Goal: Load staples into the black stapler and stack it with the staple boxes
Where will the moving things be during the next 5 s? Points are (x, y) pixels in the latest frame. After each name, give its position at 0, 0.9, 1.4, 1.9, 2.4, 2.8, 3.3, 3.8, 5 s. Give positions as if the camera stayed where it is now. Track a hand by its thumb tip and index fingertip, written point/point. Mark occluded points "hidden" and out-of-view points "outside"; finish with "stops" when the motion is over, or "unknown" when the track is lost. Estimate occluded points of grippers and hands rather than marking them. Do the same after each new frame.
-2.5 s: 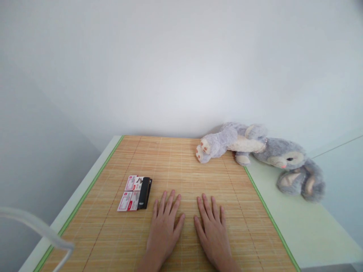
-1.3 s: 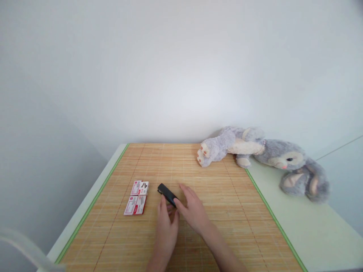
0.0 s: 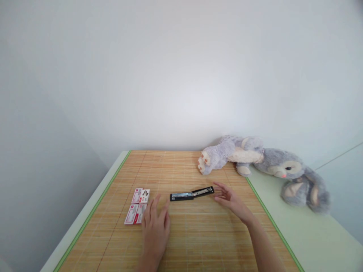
black stapler: (192, 194) (192, 194) (192, 194) (192, 194) (192, 194) (192, 194) (192, 195) (193, 204) (184, 205)
white staple box with red logo: (140, 214) (190, 220) (191, 218) (180, 221) (187, 219) (191, 220) (187, 219) stops
left hand: (165, 213)/(168, 200) (185, 228)/(186, 216) (182, 228)/(182, 217) (182, 228)/(181, 217) (181, 227)/(181, 215) (187, 231)/(189, 215) (177, 205)/(177, 196) (179, 213)/(179, 203) (181, 213)/(181, 204)
right hand: (216, 197)/(214, 184) (202, 214)/(207, 225) (201, 212)/(203, 218) (183, 221)/(185, 221) (198, 217)/(196, 217) (197, 227)/(193, 217) (187, 211)/(184, 210) (186, 208)/(183, 206) (185, 210)/(186, 205)

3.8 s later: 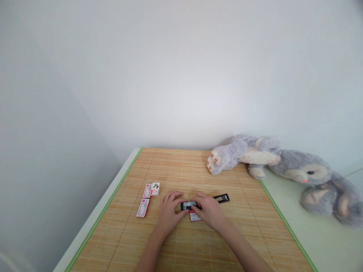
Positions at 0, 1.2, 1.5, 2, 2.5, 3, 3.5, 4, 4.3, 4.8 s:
black stapler: (202, 202) (193, 203) (196, 202) (215, 211) (205, 212) stops
pink-bordered staple box: (143, 208) (143, 208) (143, 208) (143, 208) (143, 208) (182, 211) (197, 217) (197, 217) (197, 217) hidden
pink-bordered staple box: (147, 190) (147, 190) (147, 190) (147, 190) (147, 190) (147, 190) (147, 190) (149, 193) (182, 216) (196, 215)
left hand: (188, 211)/(189, 201) (191, 211)/(190, 202) (184, 206)/(189, 198) (193, 232)/(207, 215) (178, 213)/(178, 197) (185, 212)/(179, 201) (198, 233)/(200, 206) (147, 199)/(148, 185) (178, 225)/(180, 205) (168, 195)/(167, 189)
right hand: (195, 206)/(192, 204) (194, 208)/(196, 204) (196, 207)/(197, 201) (213, 204)/(213, 201) (205, 203)/(206, 200) (206, 202)/(205, 200) (206, 202)/(205, 200) (206, 202)/(205, 200) (206, 203)/(205, 201) (210, 216)/(215, 202)

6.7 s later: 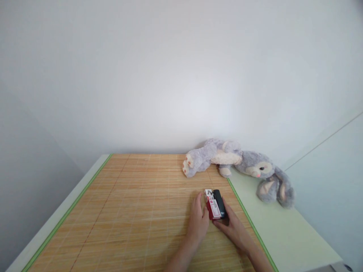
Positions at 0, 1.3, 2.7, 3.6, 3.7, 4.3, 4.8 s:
left hand: (206, 207)/(203, 193) (163, 232)/(163, 211) (161, 230)/(159, 209) stops
right hand: (218, 221)/(222, 197) (180, 229)/(181, 209) stops

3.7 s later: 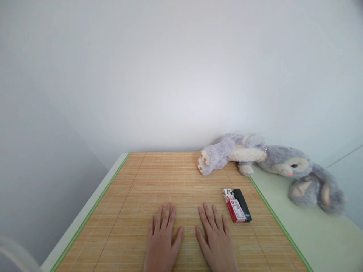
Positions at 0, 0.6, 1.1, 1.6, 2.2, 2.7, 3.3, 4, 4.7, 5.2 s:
black stapler: (243, 205) (243, 205) (243, 205) (243, 205) (243, 205) (243, 205) (243, 205) (208, 210) (207, 215) (206, 215)
pink-bordered staple box: (238, 210) (238, 210) (238, 210) (238, 210) (238, 210) (238, 210) (238, 210) (200, 215) (170, 221) (165, 209)
small white box with stapler picture: (229, 194) (229, 194) (229, 194) (229, 194) (229, 194) (229, 194) (229, 194) (201, 202) (188, 215) (188, 215)
left hand: (178, 229)/(176, 208) (178, 229)/(176, 208) (178, 228)/(176, 208) (178, 227)/(176, 208) (180, 229)/(176, 209) (180, 232)/(176, 211) (194, 230)/(185, 211) (200, 206)/(196, 195) (174, 222)/(168, 203) (159, 241)/(162, 224)

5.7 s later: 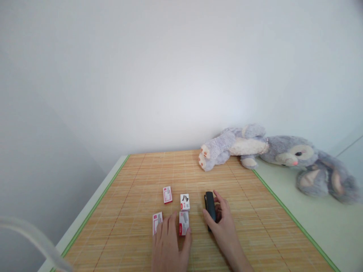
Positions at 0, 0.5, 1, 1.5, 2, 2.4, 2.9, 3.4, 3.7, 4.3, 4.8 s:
black stapler: (210, 210) (213, 211) (197, 211) (213, 208) (213, 209) (213, 209) (213, 209) (211, 205) stops
white staple box with red logo: (184, 223) (189, 232) (192, 240) (192, 240) (204, 241) (208, 237) (200, 240) (200, 240) (202, 239) (198, 241) (198, 240)
left hand: (184, 229)/(178, 215) (191, 239)/(194, 221) (193, 242)/(193, 218) (191, 244)/(188, 218) (205, 254)/(205, 234) (195, 249)/(196, 236) (194, 244)/(191, 219) (194, 245)/(192, 218) (193, 247)/(194, 223) (196, 251)/(196, 235) (196, 249)/(196, 236)
right hand: (207, 209)/(215, 192) (215, 216)/(207, 201) (190, 209)/(193, 206) (244, 201)/(236, 197) (212, 231)/(212, 245) (222, 230)/(227, 239) (202, 213)/(200, 214) (192, 208)/(193, 213) (197, 214)/(199, 218) (209, 244)/(203, 250) (203, 243)/(200, 245)

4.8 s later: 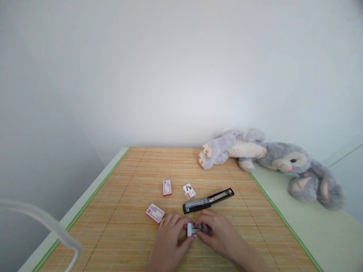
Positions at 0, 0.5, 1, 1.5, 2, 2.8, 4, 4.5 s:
black stapler: (209, 202) (209, 202) (209, 202) (209, 201) (207, 202) (204, 200) (214, 193) (214, 193)
white staple box with red logo: (196, 230) (196, 230) (206, 230) (200, 231) (200, 231) (169, 209) (170, 212) (159, 210)
small white box with stapler picture: (189, 190) (189, 190) (189, 190) (189, 190) (189, 190) (189, 190) (188, 188) (180, 191)
left hand: (193, 238)/(194, 226) (193, 239)/(194, 226) (192, 240)/(195, 225) (198, 233)/(196, 212) (205, 228)/(196, 207) (171, 206)/(166, 209) (172, 210)/(170, 191) (161, 208)/(163, 194)
right hand: (200, 233)/(197, 234) (199, 229)/(197, 234) (223, 240)/(217, 225) (223, 211)/(221, 196) (219, 200)/(217, 194) (201, 202)/(201, 198) (189, 190)/(183, 178) (183, 195)/(175, 189)

